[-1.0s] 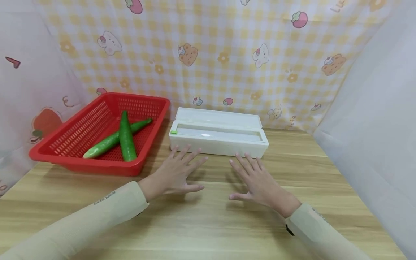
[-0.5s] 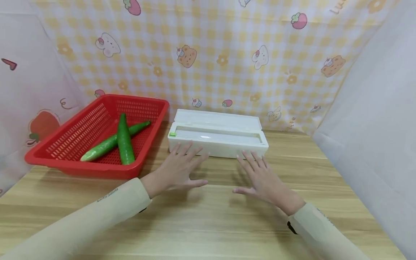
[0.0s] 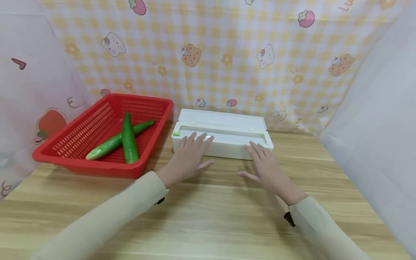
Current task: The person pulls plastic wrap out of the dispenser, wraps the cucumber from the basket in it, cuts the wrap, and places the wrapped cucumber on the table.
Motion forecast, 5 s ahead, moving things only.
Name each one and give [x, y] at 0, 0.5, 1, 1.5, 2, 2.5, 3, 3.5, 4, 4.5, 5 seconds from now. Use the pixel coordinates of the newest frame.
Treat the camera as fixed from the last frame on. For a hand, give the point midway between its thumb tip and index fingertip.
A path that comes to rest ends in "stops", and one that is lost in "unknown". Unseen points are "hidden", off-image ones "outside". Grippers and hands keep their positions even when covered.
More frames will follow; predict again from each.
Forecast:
left hand: [211, 150] [198, 134] [193, 134] [192, 137] [192, 135] [192, 135] [191, 133] [191, 127] [192, 128] [187, 129] [187, 129]
right hand: [241, 160] [256, 143] [254, 142] [253, 142] [253, 142] [253, 141] [254, 138] [255, 134] [256, 136] [260, 136] [260, 140]

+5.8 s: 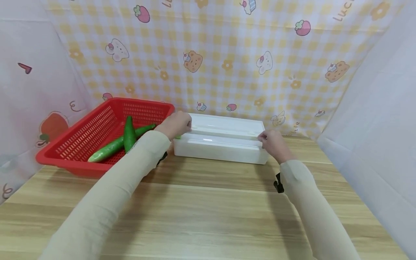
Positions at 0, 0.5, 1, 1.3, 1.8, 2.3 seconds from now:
clear plastic wrap: [224, 140] [224, 135] [225, 128] [226, 124] [226, 118] [228, 111]
left hand: [188, 131] [184, 123] [182, 111] [183, 102] [181, 88] [184, 73]
right hand: [257, 139] [262, 130] [267, 121] [269, 114] [273, 100] [279, 90]

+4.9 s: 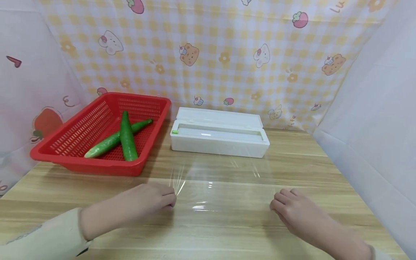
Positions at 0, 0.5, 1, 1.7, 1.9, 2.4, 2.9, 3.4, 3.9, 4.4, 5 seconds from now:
left hand: [166, 209] [168, 211] [168, 222] [167, 225] [166, 224] [165, 221] [164, 206] [164, 165] [148, 129] [133, 117] [121, 130]
right hand: [273, 211] [266, 215] [264, 220] [262, 224] [262, 223] [263, 222] [250, 214] [185, 196] [141, 176] [133, 175] [132, 175]

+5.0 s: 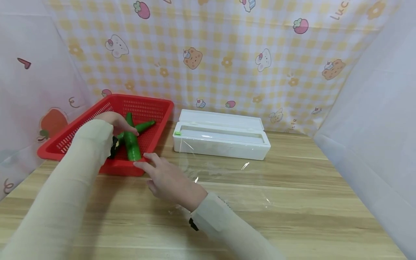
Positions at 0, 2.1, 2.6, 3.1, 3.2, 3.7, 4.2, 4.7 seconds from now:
green cucumber: [131, 139] hidden hidden hidden [139, 138] [133, 127] [140, 113] [176, 126]
right hand: [136, 174] [137, 174] [137, 174] [137, 174] [137, 174] [137, 174] [151, 162] [211, 129]

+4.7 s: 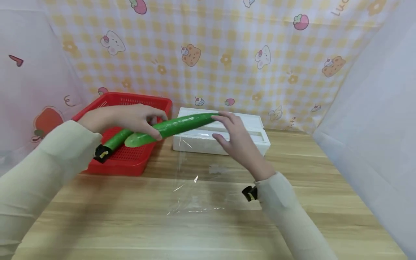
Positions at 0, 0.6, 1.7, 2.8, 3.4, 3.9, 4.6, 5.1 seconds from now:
clear plastic wrap: [219, 178] [219, 178] [219, 178] [219, 178] [221, 173] [221, 173] [221, 168] [221, 166]
green cucumber: [174, 126] [206, 152] [219, 184] [219, 188] [220, 188] stops
left hand: [162, 134] [188, 156] [204, 186] [205, 188] [204, 189] [204, 188] [205, 193] [200, 187]
right hand: [210, 128] [233, 154] [246, 187] [246, 192] [234, 211] [230, 208] [232, 193] [237, 184]

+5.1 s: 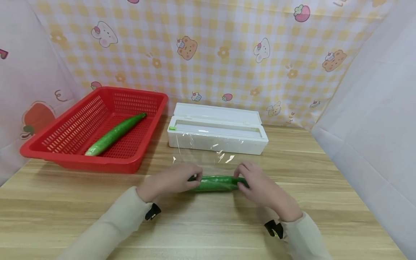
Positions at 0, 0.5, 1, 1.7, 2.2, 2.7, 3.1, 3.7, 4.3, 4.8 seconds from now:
left hand: [196, 186] [195, 179] [187, 177] [185, 172] [184, 170] [185, 170] [186, 170] [184, 169] [189, 164] [202, 182]
right hand: [234, 182] [244, 185] [247, 179] [250, 180] [250, 180] [249, 178] [235, 181] [232, 183] stops

